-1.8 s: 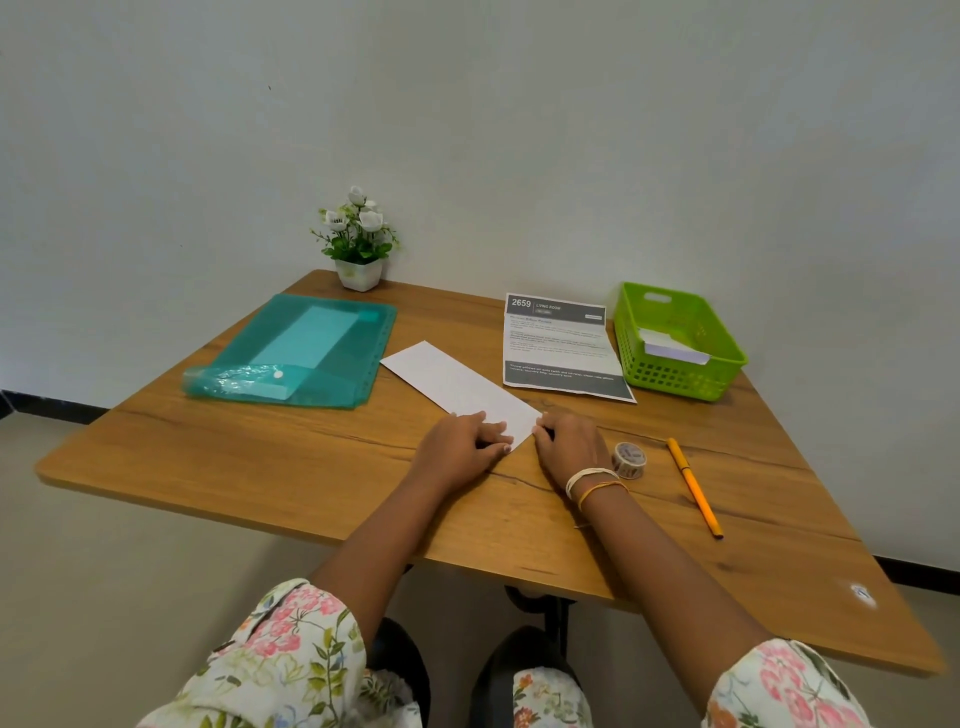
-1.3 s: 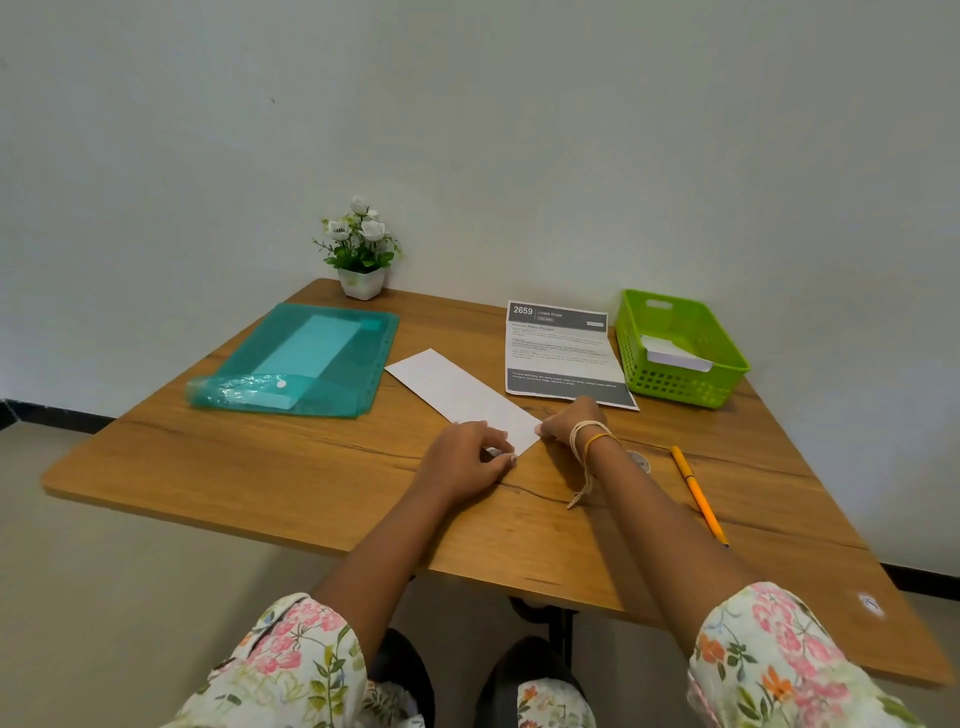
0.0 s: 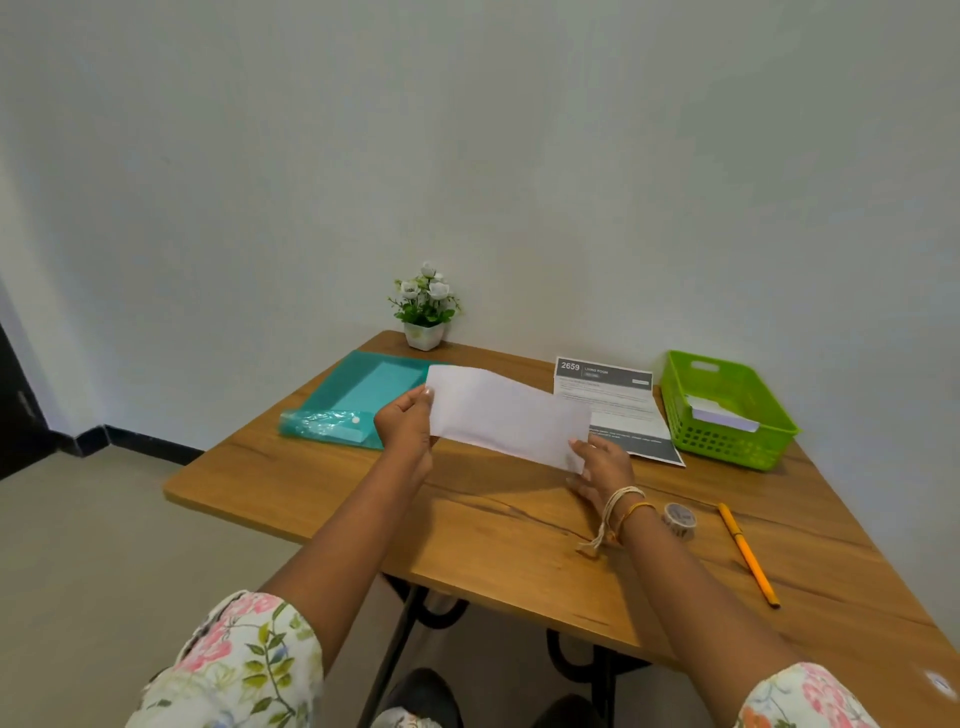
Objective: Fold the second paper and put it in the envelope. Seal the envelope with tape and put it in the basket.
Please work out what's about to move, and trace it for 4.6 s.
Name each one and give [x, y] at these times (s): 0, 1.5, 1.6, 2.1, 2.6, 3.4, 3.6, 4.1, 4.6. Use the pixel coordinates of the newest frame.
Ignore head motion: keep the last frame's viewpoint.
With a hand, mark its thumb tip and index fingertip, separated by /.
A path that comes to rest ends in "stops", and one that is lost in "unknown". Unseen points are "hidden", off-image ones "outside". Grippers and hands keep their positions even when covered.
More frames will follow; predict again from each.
white envelope: [506, 416] [539, 497] stops
small roll of patterned tape: [678, 521] [589, 471] [580, 477] [565, 473] [564, 474] [564, 455] stops
left hand: [432, 392]/[428, 392] [517, 470]/[516, 444] [555, 484]/[564, 448] [566, 486]/[561, 468] [562, 485]/[559, 470] [571, 466]/[571, 449] [584, 456]/[585, 472] [583, 466]/[583, 469] [587, 468]/[589, 471]
right hand: [566, 445]/[572, 438] [593, 478]/[592, 469] [587, 489]/[581, 478] [576, 486]/[579, 475] [606, 478]/[607, 477] [612, 480]/[613, 479] [615, 481]/[614, 472] [605, 486]/[602, 476] [600, 486]/[603, 484]

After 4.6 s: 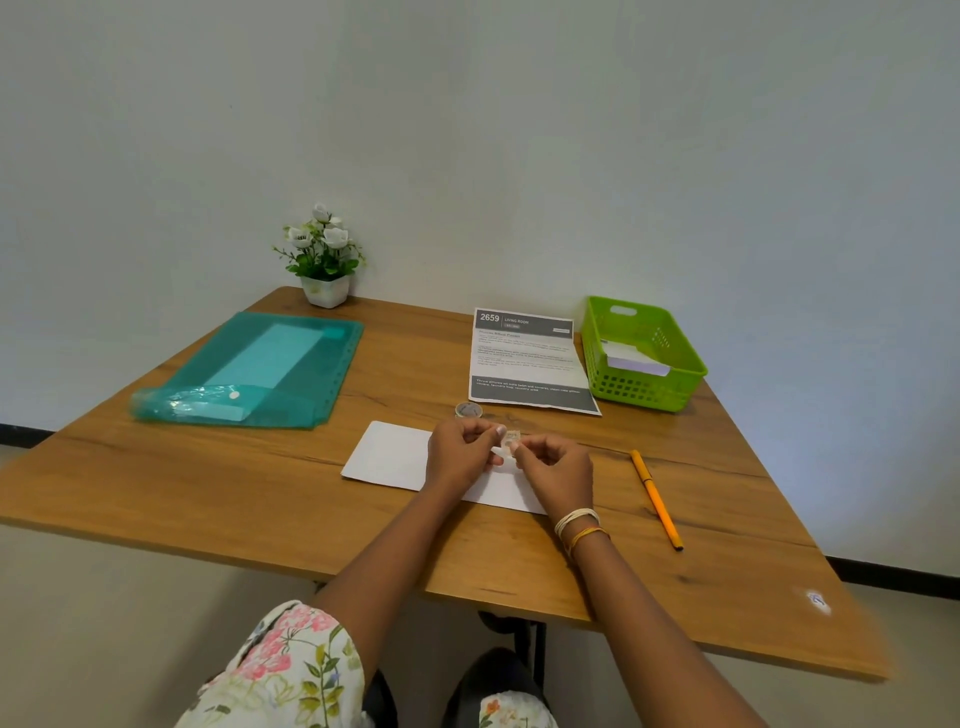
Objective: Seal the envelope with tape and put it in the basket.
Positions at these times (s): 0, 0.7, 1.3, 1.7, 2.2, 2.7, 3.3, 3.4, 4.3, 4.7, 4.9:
small piece of patterned tape: [511, 441] [529, 444] [551, 459] [546, 462] [547, 463] [545, 462] [542, 464] [543, 463] [541, 461] [541, 456] [537, 441]
left hand: [499, 428]/[501, 430] [506, 443]/[508, 445] [531, 463]/[529, 448] [537, 465]/[540, 453] [537, 468]/[539, 458] [545, 458]/[537, 455] [537, 470]/[535, 442] [537, 471]/[532, 441] [537, 474]/[526, 435] [516, 465]/[502, 443] [514, 477]/[481, 440]
right hand: [512, 445]/[515, 443] [539, 445]/[542, 423] [560, 456]/[550, 444] [549, 460]/[541, 441] [559, 460]/[552, 452] [550, 466]/[547, 453] [551, 476]/[549, 453] [550, 478]/[552, 452] [546, 481]/[538, 465] [549, 475]/[539, 456] [556, 459]/[537, 439]

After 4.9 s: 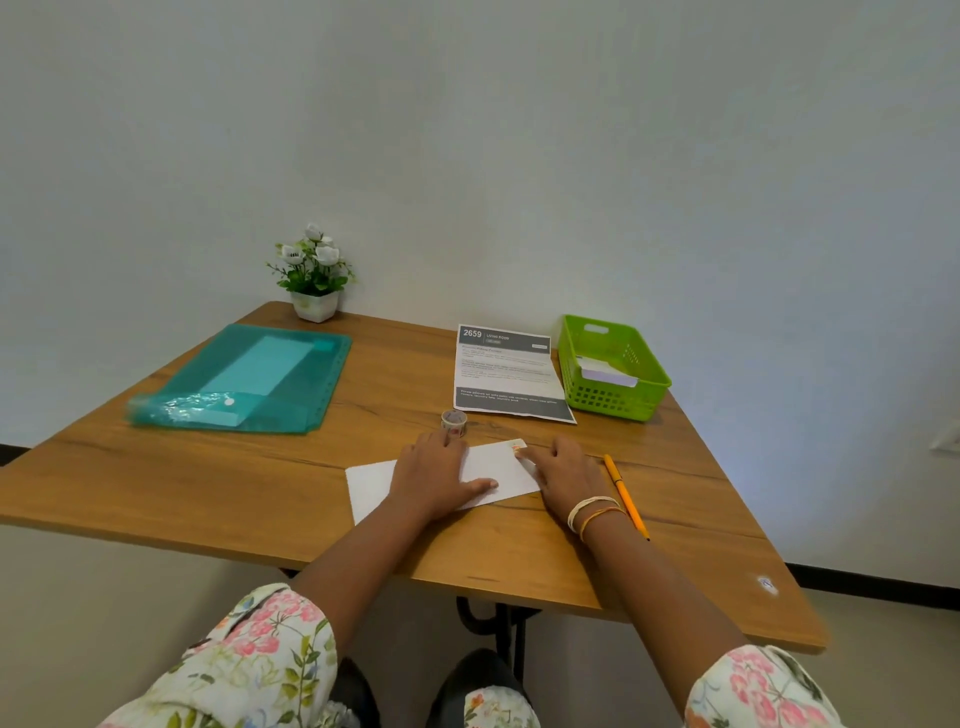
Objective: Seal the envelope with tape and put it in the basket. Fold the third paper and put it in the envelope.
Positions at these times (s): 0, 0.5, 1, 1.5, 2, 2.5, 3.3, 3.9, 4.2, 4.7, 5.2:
white envelope: [446, 476] [475, 535] [478, 421] [526, 357] [609, 345] [604, 361] [608, 369] stops
small roll of patterned tape: [453, 422] [453, 422] [453, 422] [453, 422] [453, 422] [453, 422] [453, 422] [453, 422] [454, 421] [396, 388] [375, 383]
small piece of patterned tape: [518, 446] [512, 448] [413, 355] [496, 286] hidden hidden hidden hidden hidden hidden hidden
left hand: [497, 477]/[466, 445] [504, 471]/[481, 469] [443, 384]/[432, 389] [525, 418]/[517, 418] [593, 365]/[582, 363] [597, 365]/[584, 357] [502, 395]/[509, 386] [438, 406]/[434, 402] [464, 429]/[465, 400] [397, 393]/[398, 372] [414, 407]/[421, 395]
right hand: [535, 461]/[518, 444] [547, 467]/[538, 450] [522, 432]/[524, 460] [555, 426]/[551, 407] [635, 359]/[636, 354] [626, 356]/[632, 363] [545, 409]/[541, 402] [486, 419]/[493, 408] [494, 412]/[492, 405] [486, 408]/[496, 415] [460, 411]/[474, 410]

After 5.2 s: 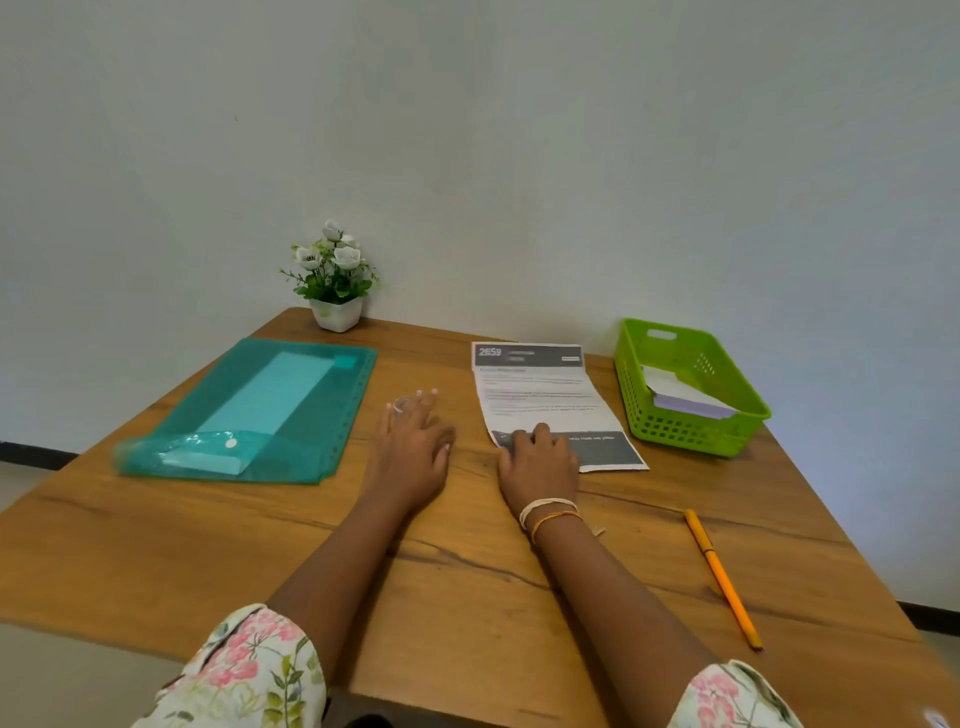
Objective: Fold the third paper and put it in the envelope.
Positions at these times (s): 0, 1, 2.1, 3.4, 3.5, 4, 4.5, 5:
printed paper sheet with gray bands: [543, 402] [503, 520] [534, 513] [530, 503] [531, 498] [531, 504] [529, 505] [524, 511]
left hand: [447, 444]/[455, 428] [399, 484]/[401, 459] [451, 516]/[448, 488] [442, 495]/[439, 430] [444, 499]/[440, 430] [444, 480]/[441, 430] [438, 468]/[441, 433] [450, 490]/[442, 432]
right hand: [503, 449]/[518, 444] [566, 519]/[560, 528] [486, 521]/[481, 486] [447, 476]/[450, 479] [445, 462]/[445, 464] [429, 461]/[438, 452] [427, 501]/[454, 481] [414, 572]/[448, 509]

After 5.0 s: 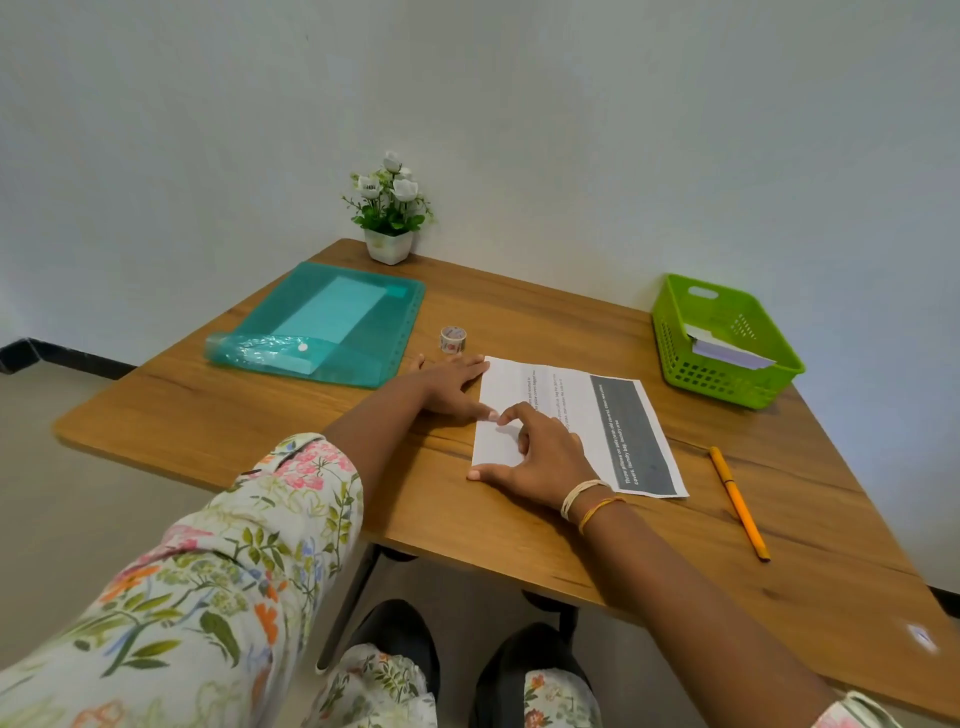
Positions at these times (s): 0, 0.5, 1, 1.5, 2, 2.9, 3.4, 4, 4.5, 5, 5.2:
printed paper sheet with gray bands: [570, 422] [573, 420] [584, 423] [603, 425] [581, 420] [577, 425] [570, 423] [569, 425] [568, 422] [562, 417] [567, 428]
left hand: [495, 409]/[489, 359] [500, 394]/[482, 378] [472, 382]/[470, 378] [500, 399]/[514, 375] [550, 442]/[556, 411] [542, 429]/[538, 403] [502, 409]/[510, 405] [495, 413]/[499, 416] [507, 403]/[518, 395] [545, 417]/[554, 387] [548, 421]/[561, 388]
right hand: [466, 467]/[495, 421] [499, 445]/[514, 422] [514, 428]/[522, 415] [515, 403]/[544, 390] [578, 416]/[582, 415] [556, 429]/[565, 405] [552, 433]/[563, 414] [550, 433]/[559, 415] [552, 420]/[550, 415] [575, 426]/[563, 407] [590, 428]/[585, 425]

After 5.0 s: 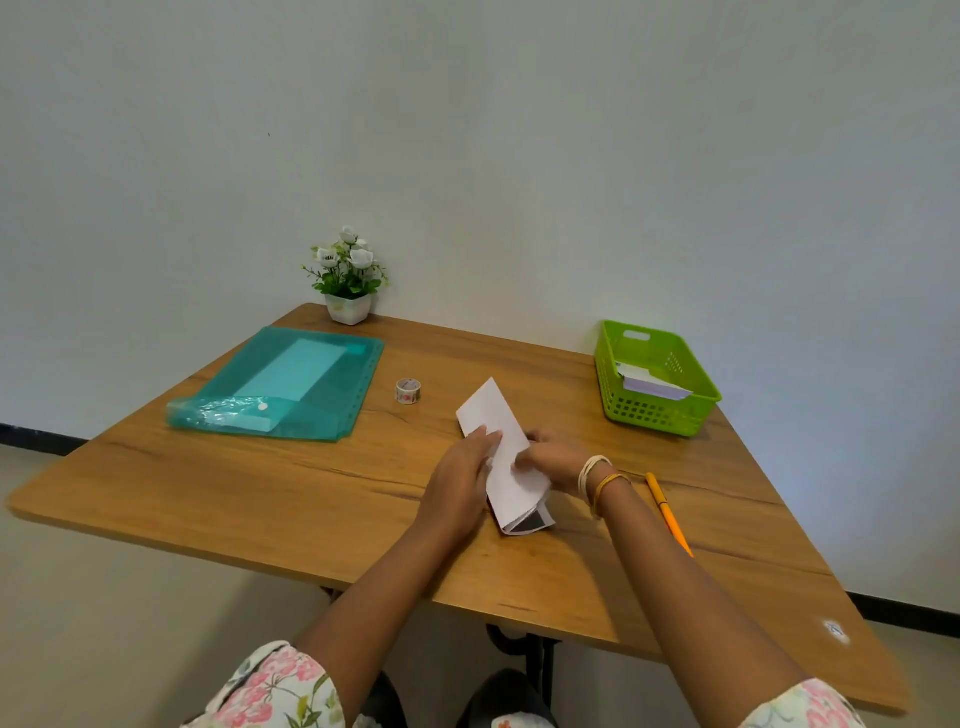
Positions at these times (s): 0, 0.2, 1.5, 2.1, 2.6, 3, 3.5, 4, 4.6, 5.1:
printed paper sheet with gray bands: [506, 455] [511, 465] [515, 466] [514, 468] [518, 470] [516, 469] [524, 469] [517, 468] [510, 468] [534, 454]
left hand: [489, 455]/[497, 427] [493, 459]/[504, 428] [503, 470]/[493, 436] [498, 468]/[491, 434] [494, 468]/[475, 430] [491, 468]/[450, 430] [507, 475]/[506, 439] [490, 470]/[483, 435] [480, 466]/[469, 432] [349, 450]/[343, 416]
right hand: [517, 461]/[507, 446] [533, 463]/[528, 461] [532, 459]/[524, 438] [506, 469]/[503, 437] [539, 474]/[556, 447] [544, 474]/[574, 449] [542, 472]/[575, 446] [545, 476]/[553, 445] [525, 474]/[534, 439] [498, 456]/[513, 431]

